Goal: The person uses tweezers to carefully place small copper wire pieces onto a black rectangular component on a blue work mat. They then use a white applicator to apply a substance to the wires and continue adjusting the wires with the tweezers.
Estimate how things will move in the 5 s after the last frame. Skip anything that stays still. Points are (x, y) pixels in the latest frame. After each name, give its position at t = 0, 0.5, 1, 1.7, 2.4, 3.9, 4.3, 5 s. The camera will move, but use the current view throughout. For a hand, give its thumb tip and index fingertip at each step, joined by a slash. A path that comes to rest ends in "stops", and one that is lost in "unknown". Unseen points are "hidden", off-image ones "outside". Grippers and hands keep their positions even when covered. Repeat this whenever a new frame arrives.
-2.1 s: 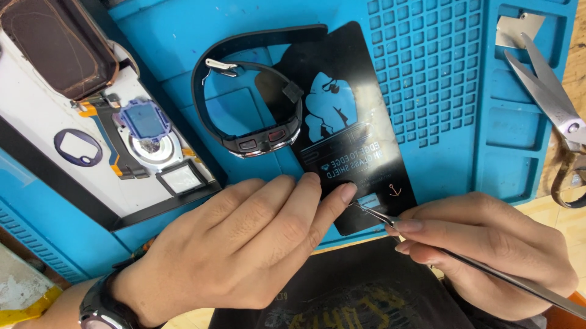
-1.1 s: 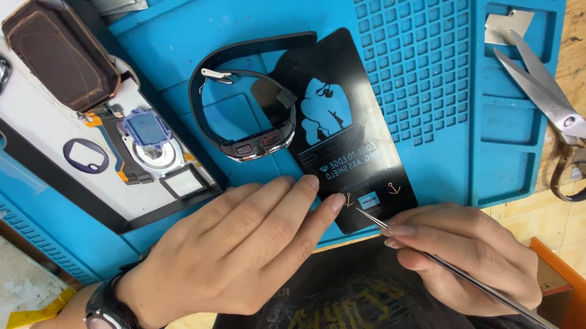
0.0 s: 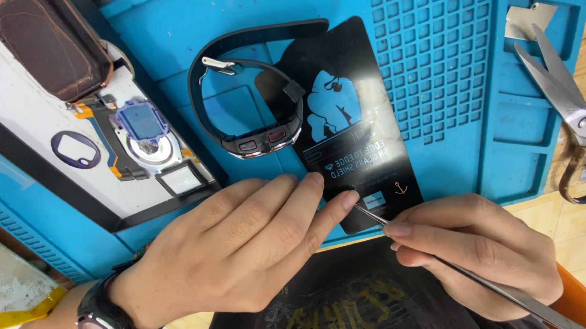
left hand: (321, 238)/(348, 193) (320, 239)/(350, 192) (322, 240)/(349, 193) (315, 238)/(351, 194) (312, 246)/(343, 200) (321, 249)/(342, 207) (319, 251)/(342, 208) (315, 247)/(342, 205)

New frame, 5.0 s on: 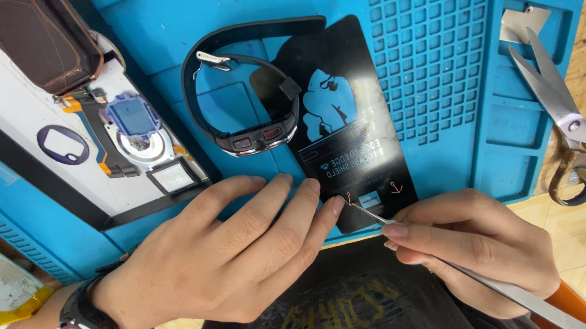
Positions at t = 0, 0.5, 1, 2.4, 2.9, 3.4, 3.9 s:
metal tweezers: (476, 277) (477, 272) (481, 273) (498, 282) (490, 262) stops
right hand: (399, 254)/(391, 229) (404, 257)/(393, 226) (404, 256)/(396, 225) (410, 262)/(407, 233) (412, 265)/(388, 221) (407, 255)/(385, 216) (405, 253)/(383, 213)

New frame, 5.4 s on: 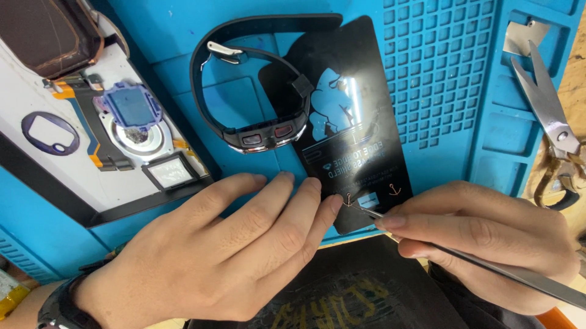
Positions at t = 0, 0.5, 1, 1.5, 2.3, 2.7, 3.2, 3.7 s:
metal tweezers: (494, 269) (497, 267) (550, 282) (519, 309) (498, 295) stops
left hand: (311, 245)/(336, 200) (309, 247)/(338, 201) (309, 253)/(337, 207) (317, 253)/(346, 208) stops
right hand: (402, 260)/(383, 220) (407, 260)/(387, 219) (533, 299)/(485, 260) (426, 277)/(417, 241) (405, 264)/(404, 231) stops

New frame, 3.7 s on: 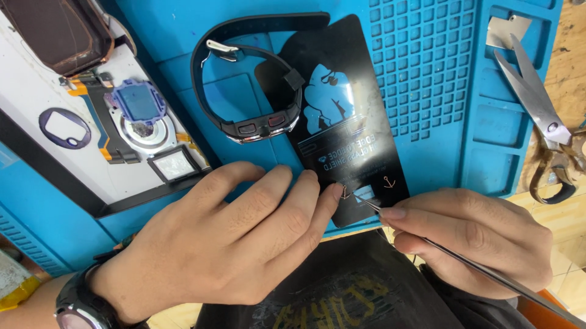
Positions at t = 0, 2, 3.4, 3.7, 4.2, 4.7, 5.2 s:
metal tweezers: (476, 267) outside (436, 277) (436, 275) (438, 276) (440, 273) outside
left hand: (310, 231)/(335, 190) outside (329, 214)/(329, 203) (327, 213)/(328, 202) (327, 213)/(328, 202) (331, 211)/(328, 202) outside
right hand: (398, 246)/(393, 210) outside (390, 244)/(387, 217) (388, 240)/(387, 217) (390, 242)/(388, 216) (391, 241)/(389, 216) outside/(493, 327)

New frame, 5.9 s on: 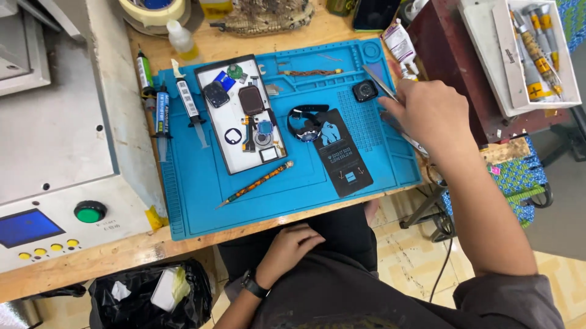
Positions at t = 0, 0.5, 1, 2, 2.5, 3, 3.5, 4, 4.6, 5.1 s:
small white applicator tube: hidden hidden hidden (363, 227) (362, 232) (362, 237) (365, 243) (366, 234) (372, 222) (375, 178)
small white cap: hidden hidden hidden (358, 229) (355, 222) (356, 228) (357, 230) (324, 211) (315, 212) hidden
left hand: (321, 240)/(324, 240) (297, 224)/(294, 226) (307, 234)/(306, 232) (362, 228)/(365, 202) (363, 225)/(369, 217) (366, 232)/(368, 223) (363, 234)/(374, 225) (364, 234)/(331, 216) (359, 233)/(322, 219) (341, 200)/(344, 202)

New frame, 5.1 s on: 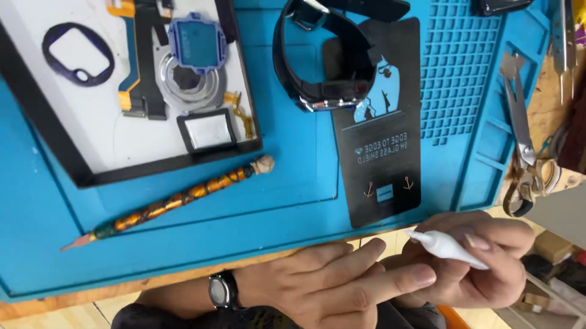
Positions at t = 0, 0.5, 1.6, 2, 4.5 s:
small white applicator tube: (447, 248) (430, 240) (405, 224) (400, 221) (404, 219)
left hand: (377, 324)/(371, 290) (362, 255)/(403, 242) (345, 292)/(378, 235) (337, 267)/(371, 232) unknown
right hand: (459, 255)/(471, 236) (474, 251)/(460, 240) (416, 223)/(449, 240) (442, 224)/(442, 229) (424, 211)/(434, 220)

